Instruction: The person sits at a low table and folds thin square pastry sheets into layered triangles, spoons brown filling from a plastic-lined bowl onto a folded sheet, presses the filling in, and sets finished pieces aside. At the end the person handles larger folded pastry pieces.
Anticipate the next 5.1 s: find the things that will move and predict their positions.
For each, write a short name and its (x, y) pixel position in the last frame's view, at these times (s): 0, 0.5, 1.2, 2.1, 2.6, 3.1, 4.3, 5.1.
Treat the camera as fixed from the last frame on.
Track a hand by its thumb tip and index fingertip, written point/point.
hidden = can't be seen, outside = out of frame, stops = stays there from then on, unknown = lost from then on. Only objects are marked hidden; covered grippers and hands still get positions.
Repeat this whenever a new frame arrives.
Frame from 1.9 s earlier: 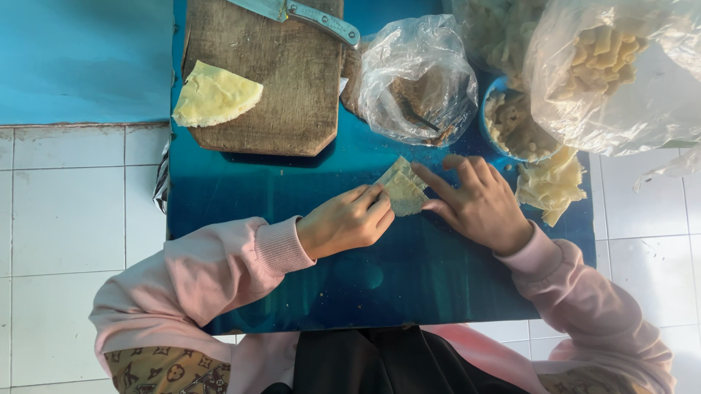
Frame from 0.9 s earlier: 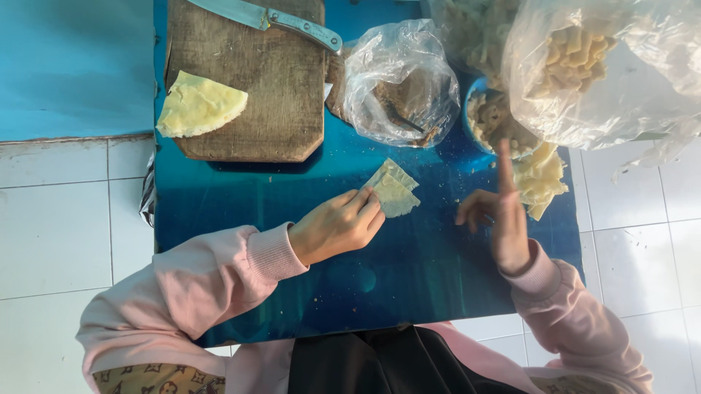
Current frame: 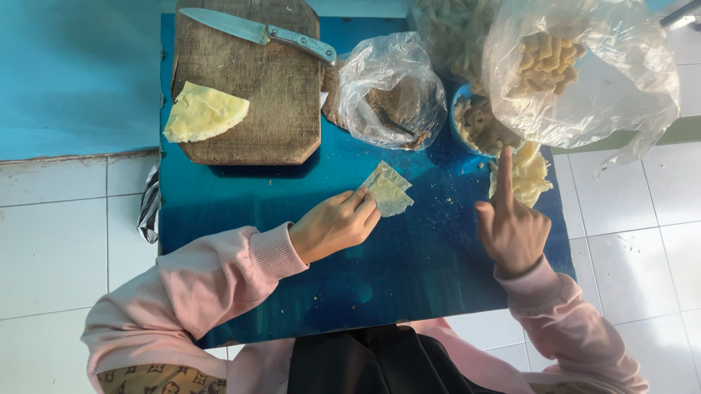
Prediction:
thin pastry wrapper: (386, 187) (386, 188) (388, 189) (384, 179) (384, 179) (384, 179) (396, 186) (403, 184)
small metal spoon: (395, 125) (395, 125) (397, 125) (394, 117) (394, 116) (394, 115) (405, 197) (410, 195)
left hand: (362, 211)/(363, 209) (361, 210)/(362, 209) (364, 214)/(365, 210) (364, 200)/(369, 193) (368, 202)/(364, 199) (363, 201)/(363, 198) (371, 200)/(377, 194) (376, 199)/(380, 195)
right hand: (477, 202)/(513, 152) (446, 201)/(495, 158) (419, 143)/(418, 127) (402, 117)/(409, 116) (405, 123)/(397, 99) (394, 116)/(393, 100) (428, 210)/(425, 196) (441, 210)/(435, 196)

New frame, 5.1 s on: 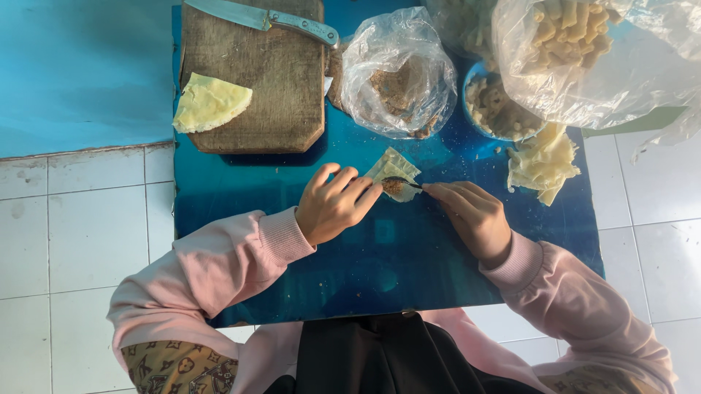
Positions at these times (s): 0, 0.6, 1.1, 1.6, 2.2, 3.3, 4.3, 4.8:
small metal spoon: (410, 184) (427, 151) (407, 111) stops
left hand: (368, 189)/(372, 184) (374, 190)/(377, 184) (373, 192)/(377, 186) (378, 188)/(389, 176) (382, 186)/(385, 169) (377, 184)/(388, 179) (380, 188)/(387, 180) (365, 187)/(376, 182)
right hand: (437, 199)/(429, 185) (448, 168)/(449, 158) (420, 141)/(417, 121) (423, 195)/(421, 185) (408, 192)/(403, 180) (404, 187)/(407, 172) (398, 192)/(402, 177) (400, 194)/(397, 181)

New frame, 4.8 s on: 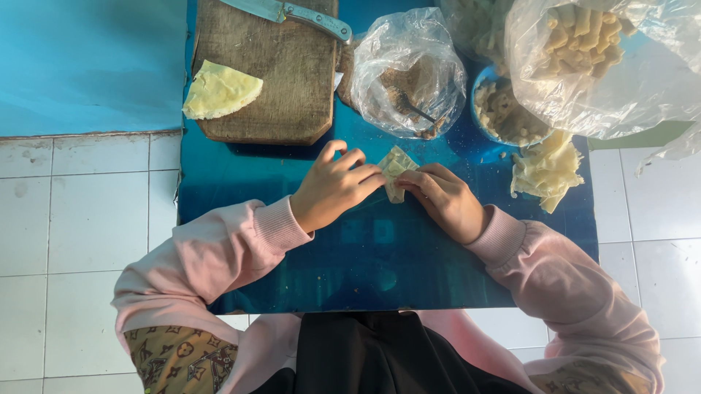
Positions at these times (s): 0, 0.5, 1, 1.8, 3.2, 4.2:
left hand: (371, 182)/(382, 177) (383, 201)/(386, 186) (378, 199)/(385, 190) (376, 193)/(390, 184) (387, 204)/(379, 192) (386, 190)/(387, 182)

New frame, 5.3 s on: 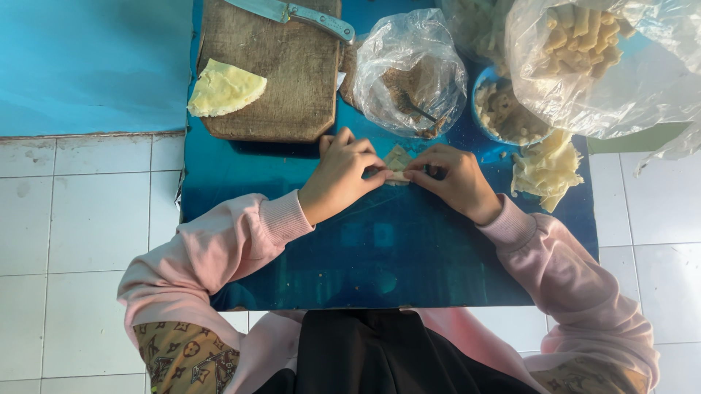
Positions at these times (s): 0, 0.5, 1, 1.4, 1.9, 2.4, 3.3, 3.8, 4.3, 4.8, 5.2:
thin pastry wrapper: (398, 167) (397, 167) (392, 164) (391, 163) (394, 161) (398, 158) (397, 158) (391, 156) (396, 149) (627, 53) hidden
left hand: (387, 179)/(380, 172) (386, 178)/(382, 174) (383, 175)/(376, 168) (385, 168)/(374, 166) (386, 165)/(376, 157) (394, 171)/(391, 160) (391, 160)/(387, 155) (371, 183)/(368, 170) (361, 176)/(361, 180) (384, 167)/(387, 163) (392, 180)/(397, 170)
right hand: (410, 176)/(409, 167) (412, 183)/(407, 172) (403, 175)/(409, 166) (401, 170)/(414, 164) (405, 165)/(398, 159) (405, 171)/(401, 157) (407, 158)/(406, 146) (402, 161)/(400, 145) (406, 157)/(404, 141) (625, 72)/(639, 53) (602, 6)/(625, 6)

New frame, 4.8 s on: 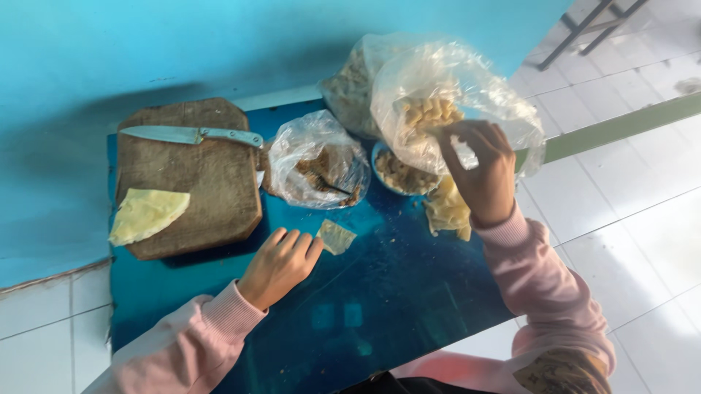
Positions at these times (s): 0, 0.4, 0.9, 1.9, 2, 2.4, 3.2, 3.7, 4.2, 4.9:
left hand: (308, 246)/(309, 242) (317, 255)/(318, 245) (309, 254)/(314, 247) (297, 272)/(301, 268) (293, 270)/(299, 268) (292, 269)/(297, 261) (300, 273)/(299, 267) stops
right hand: (441, 141)/(442, 130) (415, 102)/(429, 100) (422, 133)/(430, 106) (332, 189)/(318, 171) (332, 189)/(316, 169) (328, 201)/(317, 188) (336, 201)/(328, 190) (323, 200)/(307, 180) (341, 201)/(323, 182) (345, 206)/(327, 187)

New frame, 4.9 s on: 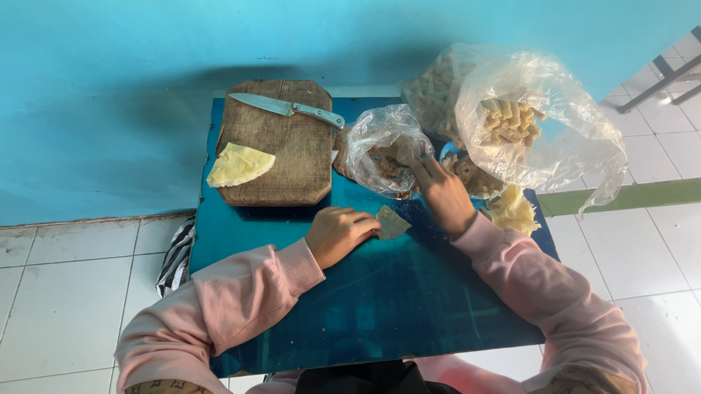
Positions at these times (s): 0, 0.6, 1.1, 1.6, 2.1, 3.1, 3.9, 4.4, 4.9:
small metal spoon: hidden (404, 170) (403, 213) (404, 215) (405, 215) (395, 173) stops
left hand: (375, 236)/(376, 229) (375, 238)/(375, 229) (380, 228)/(375, 223) (384, 223)/(377, 217) (385, 223)/(378, 217) (383, 223)/(387, 204) (387, 231)/(388, 221) (384, 231)/(380, 223) (384, 230)/(389, 215)
right hand: (423, 183)/(411, 162) (422, 179)/(420, 171) (419, 217)/(416, 210) (426, 224)/(417, 213) (427, 223)/(419, 211) (410, 198)/(403, 185) (405, 219)/(405, 211) (398, 224)/(394, 215) (400, 225)/(397, 216)

